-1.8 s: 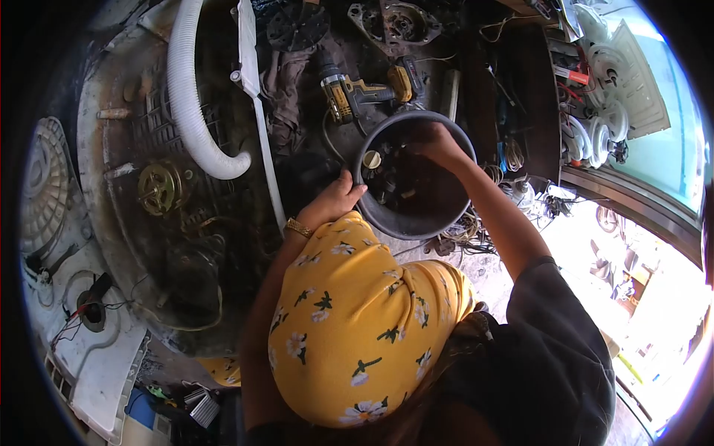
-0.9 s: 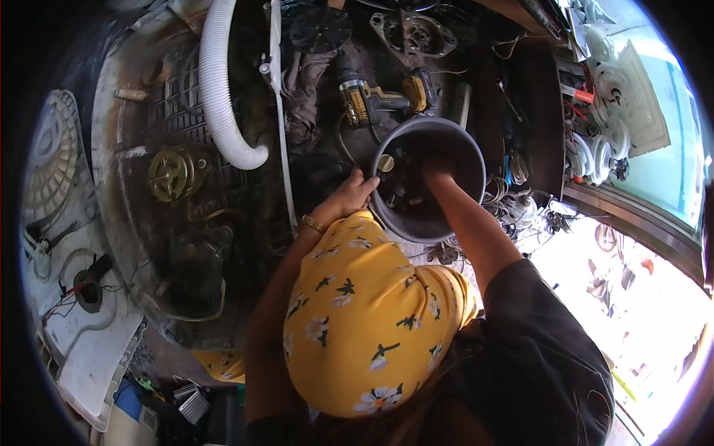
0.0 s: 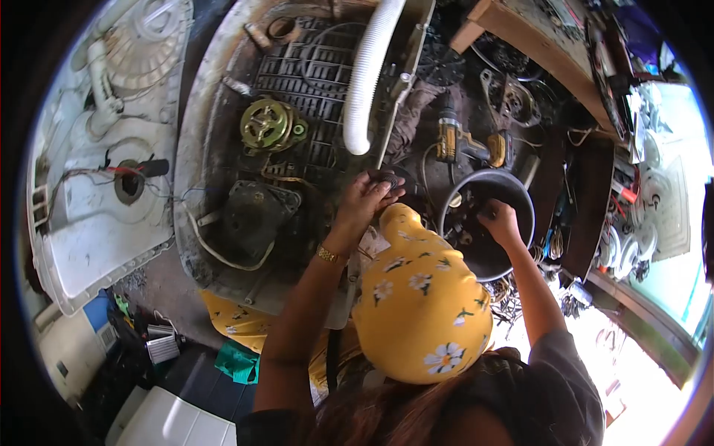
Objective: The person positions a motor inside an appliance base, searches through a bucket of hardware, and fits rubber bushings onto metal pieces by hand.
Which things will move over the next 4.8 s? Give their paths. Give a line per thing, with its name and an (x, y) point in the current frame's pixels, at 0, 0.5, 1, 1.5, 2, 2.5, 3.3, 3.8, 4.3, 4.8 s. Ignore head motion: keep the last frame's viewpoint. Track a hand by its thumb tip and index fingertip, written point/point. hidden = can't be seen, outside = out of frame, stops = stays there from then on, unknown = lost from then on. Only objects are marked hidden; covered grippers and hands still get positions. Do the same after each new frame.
black rubber bushing: (385, 180) (265, 176) hidden hidden hidden hidden hidden hidden hidden hidden
left hand: (385, 183)/(390, 173) (273, 179)/(269, 166) (235, 157)/(233, 156) (239, 162)/(237, 159) (245, 154)/(244, 148) (246, 156)/(246, 147) (246, 152)/(247, 149) (237, 143)/(232, 140) (219, 139)/(214, 133) (236, 148)/(229, 142)
right hand: (482, 214)/(485, 205) (319, 173)/(311, 169) (225, 138)/(232, 101) (252, 125)/(264, 104) (254, 114)/(269, 100) (250, 117)/(270, 102) (263, 128)/(266, 98) (295, 131)/(301, 122) (308, 96)/(306, 91) (464, 41)/(439, 24)

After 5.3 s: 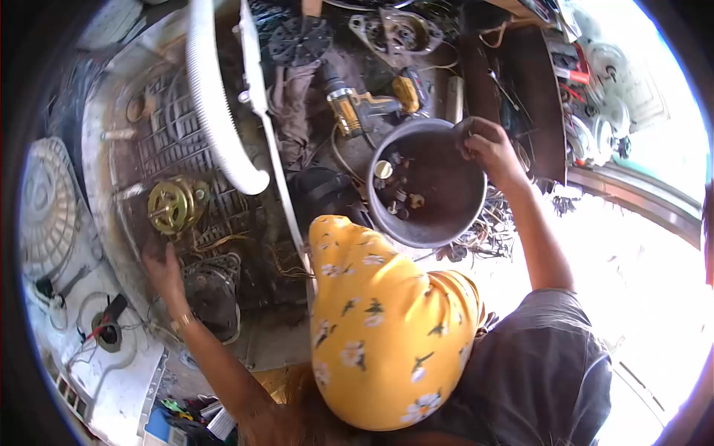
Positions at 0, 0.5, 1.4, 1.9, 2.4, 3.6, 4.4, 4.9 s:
black rubber bushing: hidden hidden hidden hidden hidden (340, 212) (351, 165) (407, 152)
silver flanged metal washer: hidden hidden hidden (433, 161) (399, 163) (348, 205) (457, 125) (408, 136)
left hand: (168, 243)/(150, 241) (196, 253)/(172, 246) (231, 239)/(215, 218) (239, 241)/(224, 220) (371, 182)/(369, 171) (343, 205)/(349, 201) (345, 166)/(358, 155) (398, 130)/(420, 140)
right hand: (464, 143)/(454, 137) (434, 168)/(432, 167) (441, 165)/(443, 166) (435, 160)/(435, 158) (408, 163)/(402, 160) (359, 217)/(355, 197) (464, 121)/(460, 128) (417, 137)/(417, 134)

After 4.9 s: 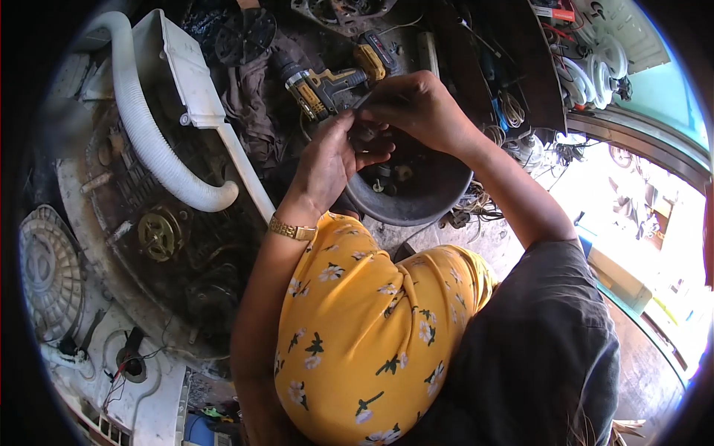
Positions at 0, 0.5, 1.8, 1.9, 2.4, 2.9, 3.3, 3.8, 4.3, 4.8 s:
black rubber bushing: (363, 132) (389, 139) (515, 368) (517, 376) (519, 366) (533, 359) (569, 342) (555, 320) (553, 318) (543, 321)
metal bolt with washer: hidden hidden (533, 358) (534, 367) (532, 359) hidden hidden hidden (563, 313) (552, 316)
left hand: (346, 110)/(377, 114) (388, 127)/(392, 137) (516, 368)/(508, 353) (521, 375)/(511, 368) (515, 373)/(503, 352) (535, 369)/(531, 354) (567, 356)/(544, 325) (564, 330)/(532, 293) (551, 322)/(532, 307) (546, 340)/(537, 311)
right hand: (369, 114)/(369, 109) (418, 152)/(412, 148) (528, 378)/(537, 360) (530, 380)/(536, 364) (531, 370)/(539, 365) (555, 351)/(553, 332) (595, 345)/(590, 328) (582, 326)/(576, 308) (583, 321)/(578, 303) (555, 314)/(565, 300)

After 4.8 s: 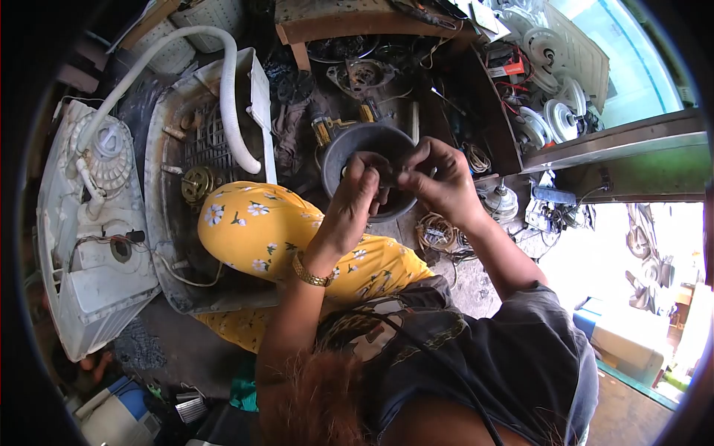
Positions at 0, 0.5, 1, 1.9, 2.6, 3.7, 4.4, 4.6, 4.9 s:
black rubber bushing: (383, 175) (368, 172) (352, 173) (373, 195) (371, 193) (385, 214) (377, 189) (379, 189) (382, 185)
metal bolt with washer: (394, 175) (380, 170) (361, 169) (385, 193) (379, 196) (390, 217) (382, 195) (385, 198) (395, 187)
left hand: (367, 162)/(385, 178) (355, 162)/(374, 176) (346, 165)/(366, 176) (385, 203)/(377, 180) (371, 197)/(375, 184) (377, 211)/(386, 202) (391, 201)/(388, 186) (385, 202)/(392, 172) (382, 194)/(394, 171)
right hand: (401, 180)/(410, 169) (406, 176)/(410, 159) (411, 179)/(404, 151) (385, 197)/(384, 197) (385, 184)/(385, 191) (392, 193)/(392, 201) (395, 199)/(396, 182) (397, 205)/(396, 186) (398, 199)/(398, 178)

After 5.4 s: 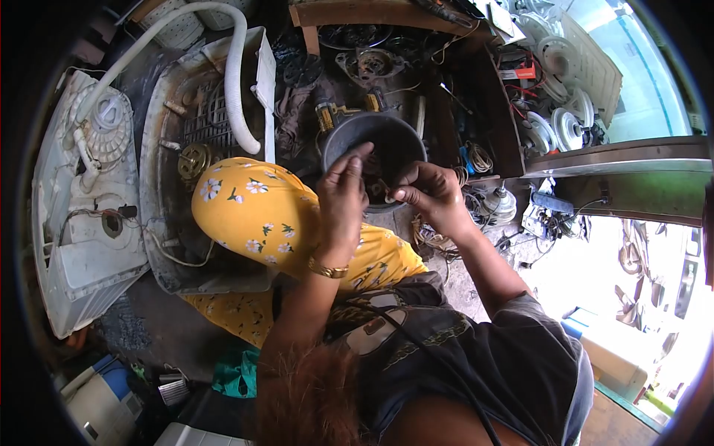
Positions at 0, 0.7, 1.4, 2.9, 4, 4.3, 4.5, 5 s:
black rubber bushing: (368, 169) (351, 165) (352, 178) (359, 175) (369, 180) stops
silver flanged metal washer: hidden (358, 162) (370, 172) (366, 172) (374, 179) stops
metal bolt with washer: (390, 196) hidden hidden (399, 180) (382, 184) stops
left hand: (360, 162)/(371, 150) (349, 166)/(347, 150) (356, 172)/(348, 163) (364, 182)/(350, 159) (371, 189)/(363, 175) (368, 191)/(362, 176) (369, 192)/(365, 175) (375, 193)/(362, 174)
right hand: (394, 191)/(399, 190) (353, 200)/(362, 183) (375, 170)/(380, 163) (409, 170)/(394, 153) (388, 190)/(386, 179) (394, 197)/(388, 182) (389, 197)/(387, 183) (384, 191)/(387, 186)

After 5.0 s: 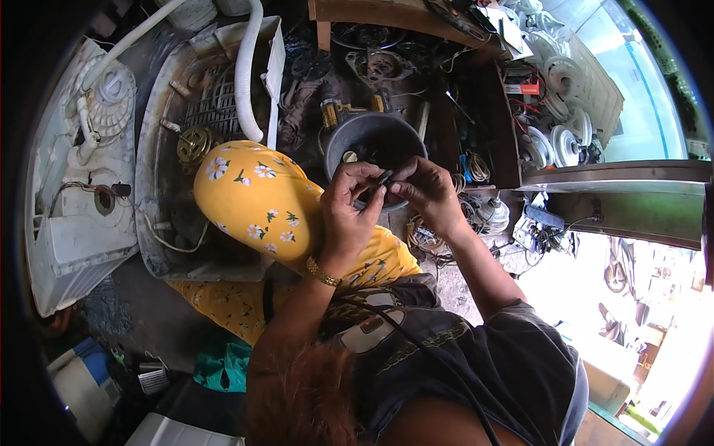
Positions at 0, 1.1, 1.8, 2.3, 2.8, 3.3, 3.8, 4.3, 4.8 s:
black rubber bushing: (383, 180) (385, 174) (250, 96) (222, 99) (264, 124) (278, 126) (290, 120) (297, 140) (306, 136)
silver flanged metal washer: (386, 177) (397, 178) (258, 90) (228, 96) (267, 125) (282, 126) (293, 120) (301, 129) (309, 137)
left hand: (383, 189)/(373, 169) (382, 178)/(380, 156) (258, 100)/(249, 74) (226, 100)/(217, 89) (264, 127)/(258, 120) (276, 132)/(279, 132) (295, 123)/(295, 122) (297, 145)/(298, 148) (307, 142)/(307, 143)
right hand: (393, 188)/(397, 182) (411, 203)/(420, 194) (265, 95)/(265, 83) (230, 95)/(234, 101) (268, 123)/(270, 129) (281, 123)/(282, 128) (295, 117)/(297, 125) (300, 135)/(307, 143) (307, 136)/(313, 144)

